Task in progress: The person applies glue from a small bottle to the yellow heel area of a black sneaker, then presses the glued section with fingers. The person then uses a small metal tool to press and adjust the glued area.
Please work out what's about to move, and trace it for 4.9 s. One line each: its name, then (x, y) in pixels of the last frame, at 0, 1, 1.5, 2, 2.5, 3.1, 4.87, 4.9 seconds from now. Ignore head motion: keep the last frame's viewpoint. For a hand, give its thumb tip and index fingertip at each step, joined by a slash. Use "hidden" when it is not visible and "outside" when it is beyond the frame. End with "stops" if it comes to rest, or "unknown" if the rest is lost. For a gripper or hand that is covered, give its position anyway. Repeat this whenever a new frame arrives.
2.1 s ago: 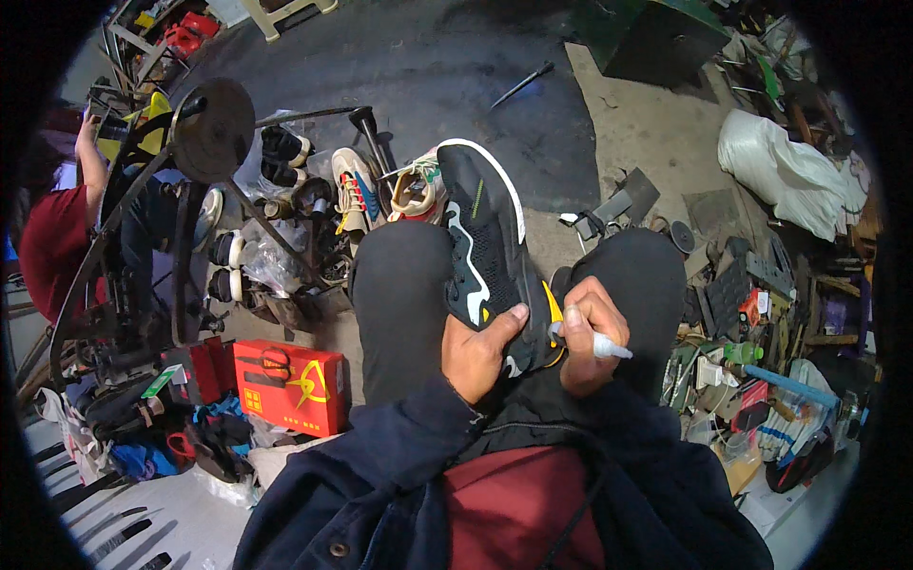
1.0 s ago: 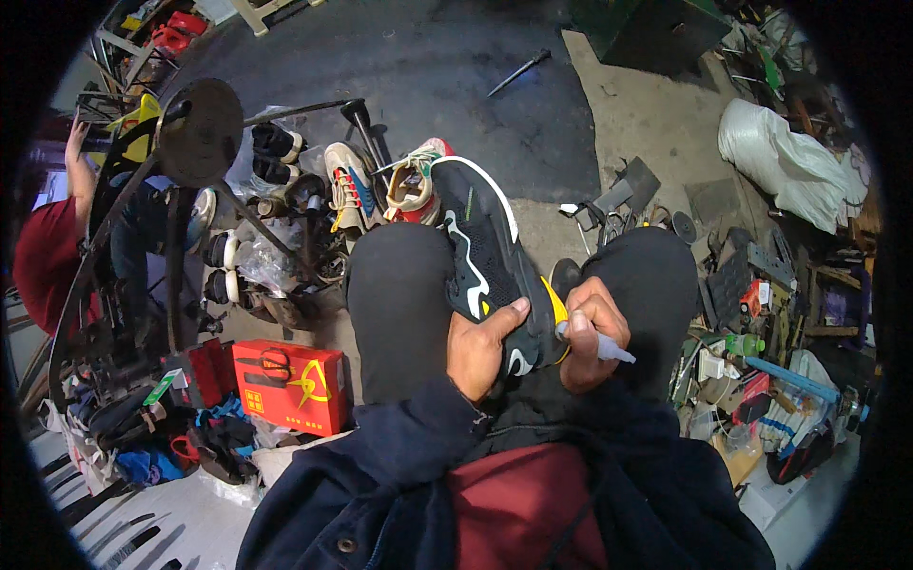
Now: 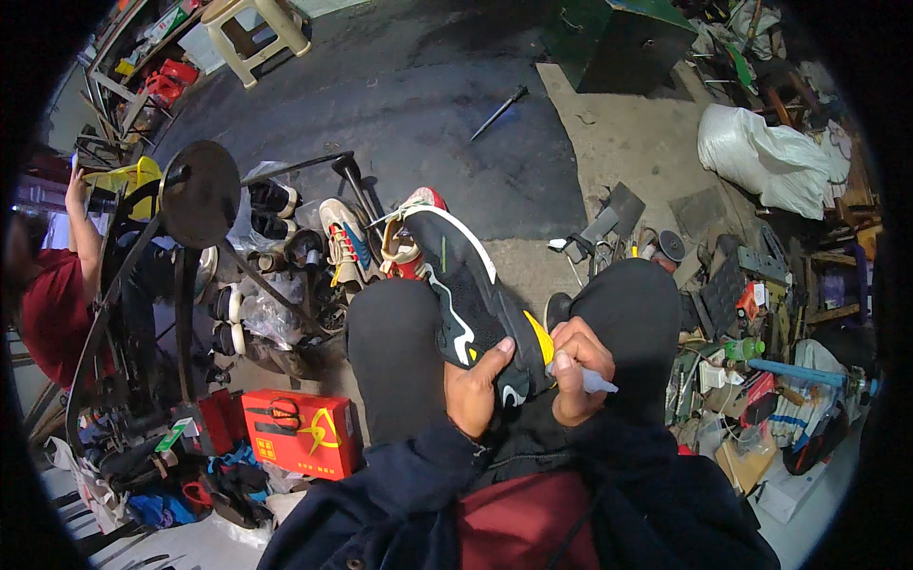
black sneaker with yellow heel: (472, 304) (471, 307) (457, 305) (459, 323) (448, 318) (438, 315) (470, 303) (470, 303)
small white glue bottle: (583, 378) (587, 359) (601, 359) (609, 351) (584, 386) (571, 382) (577, 329) (577, 328)
left hand: (508, 346)/(494, 306) (499, 340)/(490, 304) (480, 383)/(473, 325) (402, 392)/(457, 339) (392, 385)/(451, 338) (409, 379)/(437, 336) (507, 388)/(499, 325) (508, 389)/(500, 325)
right hand: (561, 357)/(561, 366) (569, 332)/(567, 349) (591, 331)/(577, 352) (582, 328)/(566, 351) (540, 387)/(534, 366) (538, 379)/(530, 368) (552, 310)/(551, 333) (552, 310)/(550, 333)

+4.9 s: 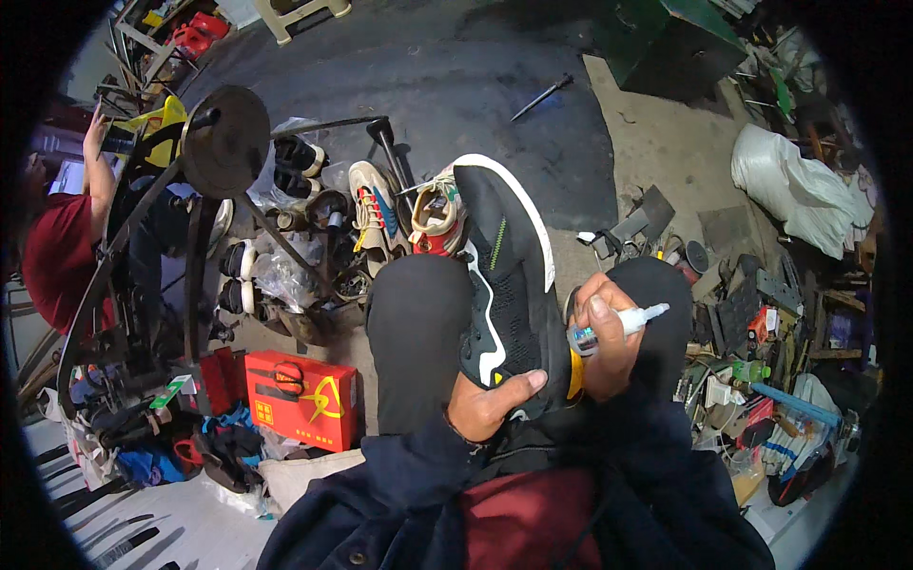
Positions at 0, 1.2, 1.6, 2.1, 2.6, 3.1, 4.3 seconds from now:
black sneaker with yellow heel: (512, 286) (512, 293) (520, 290) (510, 283) (516, 289) (509, 287) (495, 187)
small white glue bottle: (616, 326) (598, 317) (617, 340) (608, 332) (624, 362) (627, 349) (618, 274)
left hand: (541, 380)/(539, 313) (535, 353)/(530, 295) (543, 348)/(538, 293) (542, 341)/(539, 294) (545, 333)/(548, 306) (541, 340)/(541, 301) (538, 275)/(534, 251)
right hand: (595, 304)/(587, 327) (566, 307)/(575, 323) (587, 324)/(589, 338) (573, 320)/(580, 330) (593, 343)/(592, 344) (598, 330)/(592, 342) (591, 258)/(584, 269)

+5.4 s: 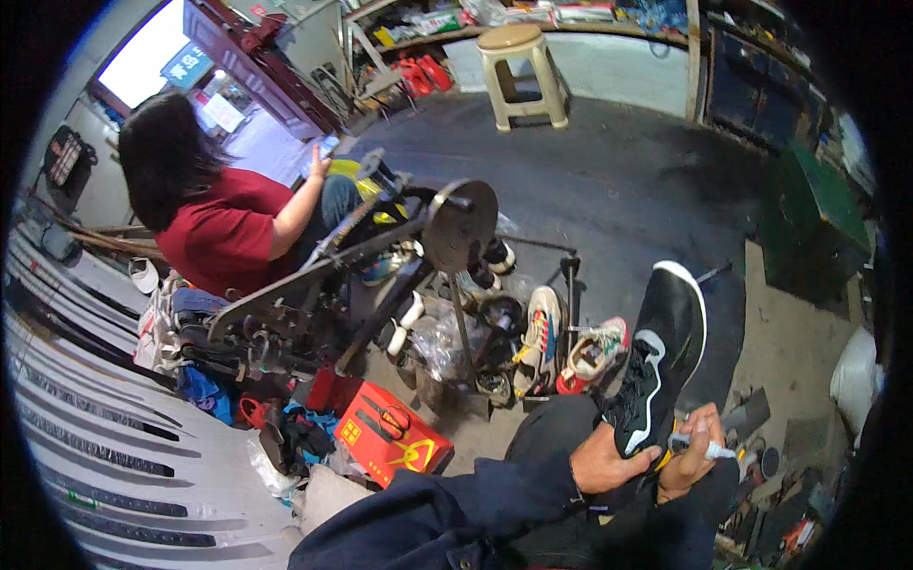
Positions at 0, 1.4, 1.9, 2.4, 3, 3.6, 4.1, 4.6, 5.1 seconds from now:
black sneaker with yellow heel: (658, 363) (656, 383) (648, 382) (659, 380) (658, 376) (649, 373) (647, 369) (645, 374) (637, 380)
small white glue bottle: (700, 446) (704, 439) (691, 435) (699, 449) (702, 455) (695, 454) (687, 454) (693, 468) (691, 468)
left hand: (656, 454)/(660, 423) (637, 471)/(648, 422) (633, 470)/(648, 421) (646, 459)/(655, 423) (653, 450)/(659, 425) (645, 448)/(651, 411) (646, 451)/(656, 406) (647, 439)/(659, 406) (649, 424)/(659, 399)
right hand: (703, 424)/(689, 431) (715, 414)/(687, 434) (688, 411)/(678, 430) (700, 426)/(683, 438) (702, 430)/(686, 441) (692, 433)/(679, 440) (680, 430)/(675, 442) (689, 441)/(676, 449) (690, 445)/(676, 452)

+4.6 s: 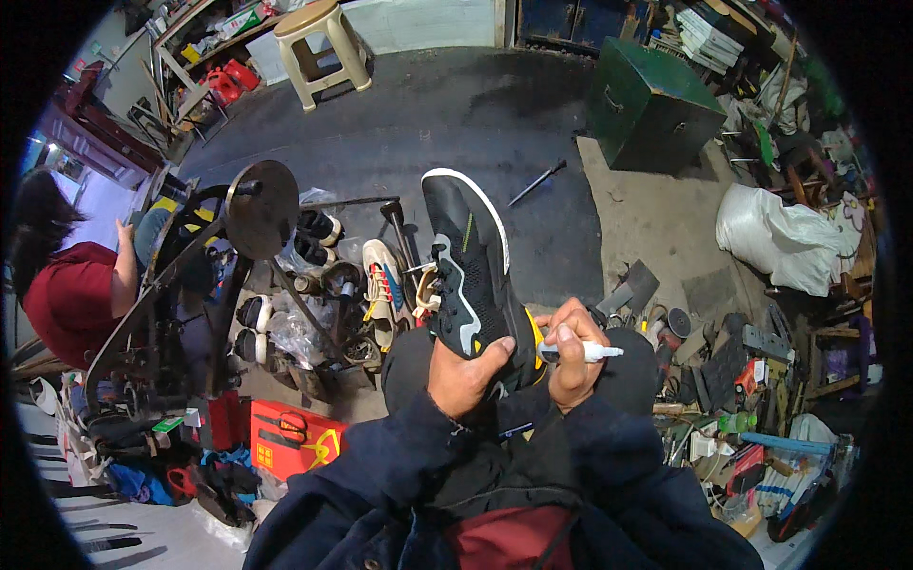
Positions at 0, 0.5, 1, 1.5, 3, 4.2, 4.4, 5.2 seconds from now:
black sneaker with yellow heel: (478, 279) (472, 288) (463, 279) (462, 283) (500, 334) (489, 314) (483, 315) (461, 326)
small white glue bottle: (579, 352) (577, 353) (563, 349) (554, 352) (592, 349) (606, 358) (606, 352) (576, 392)
left hand: (510, 342)/(507, 305) (505, 326)/(506, 299) (497, 321)/(487, 280) (489, 324)/(483, 284) (531, 397)/(523, 389) (525, 408)/(534, 387) (524, 407)/(535, 381) (502, 404)/(494, 363)
right hand: (559, 328)/(551, 341) (563, 330)/(553, 343) (544, 328)/(543, 337) (535, 332)/(541, 340) (572, 329)/(574, 347) (594, 333)/(579, 346) (594, 328)/(579, 344) (561, 368)/(552, 379)

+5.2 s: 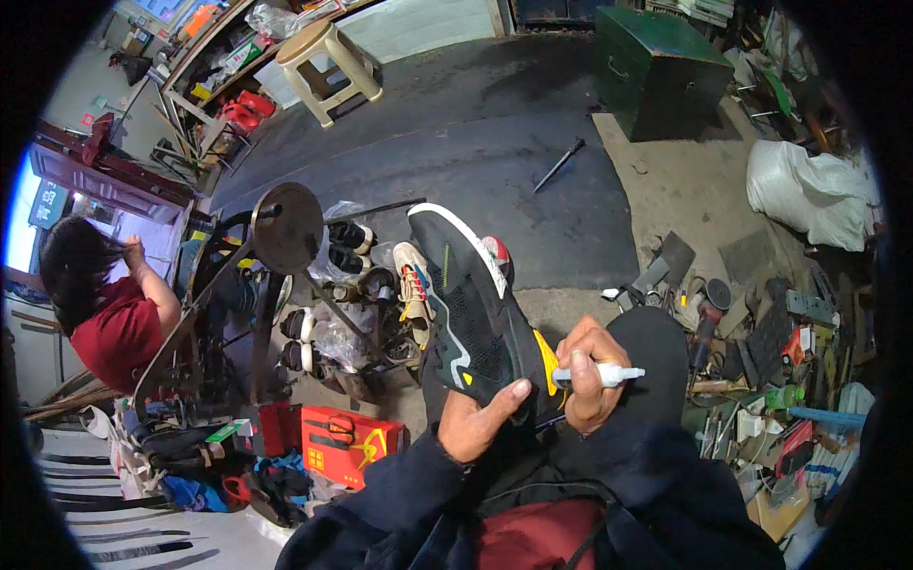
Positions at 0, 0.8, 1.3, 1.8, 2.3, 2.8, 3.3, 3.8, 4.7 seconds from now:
black sneaker with yellow heel: (478, 316) (479, 306) (471, 315) (481, 306) (474, 318) (473, 318) (469, 325) (468, 324) (458, 313)
small white glue bottle: (596, 375) (588, 348) (597, 342) (586, 337) (591, 330) (577, 327) (583, 321) (576, 324) (599, 347)
left hand: (522, 391)/(516, 350) (537, 383)/(524, 333) (538, 389)/(519, 335) (543, 384)/(538, 347) (535, 389)/(531, 354) (535, 394)/(532, 350) (532, 396)/(520, 351) (535, 404)/(530, 359) (501, 366)/(486, 314)
right hand: (576, 351)/(572, 363) (566, 327)/(568, 342) (589, 316)/(576, 336) (566, 316)/(566, 335) (587, 303)/(570, 327) (549, 307)/(555, 328) (572, 295)/(562, 325) (551, 303)/(553, 329) (553, 358)/(578, 357)

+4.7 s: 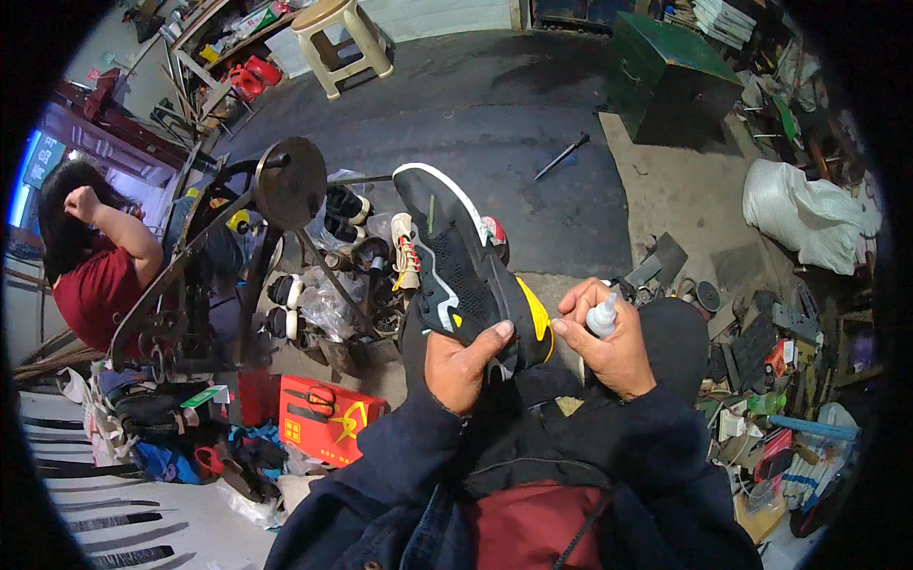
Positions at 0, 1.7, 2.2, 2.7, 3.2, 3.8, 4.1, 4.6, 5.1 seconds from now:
black sneaker with yellow heel: (465, 274) (475, 265) (466, 272) (464, 280) (465, 282) (484, 283) (483, 274) (506, 267) (502, 260)
small white glue bottle: (602, 319) (580, 324) (577, 322) (574, 315) (589, 315) (589, 319) (576, 295) (601, 322) (592, 301)
left hand: (505, 330)/(493, 277) (515, 345)/(499, 286) (510, 356)/(498, 300) (508, 369)/(492, 307) (509, 373)/(494, 315) (520, 391)/(522, 339) (526, 375)/(531, 332) (536, 362)/(530, 301) (537, 346)/(532, 296)
right hand: (556, 328)/(581, 328) (548, 330)/(566, 332) (544, 323)/(559, 327) (536, 319)/(555, 326) (578, 290)/(563, 315) (574, 297)/(568, 320) (555, 285)/(558, 307) (582, 305)/(577, 318) (568, 287)/(569, 303)

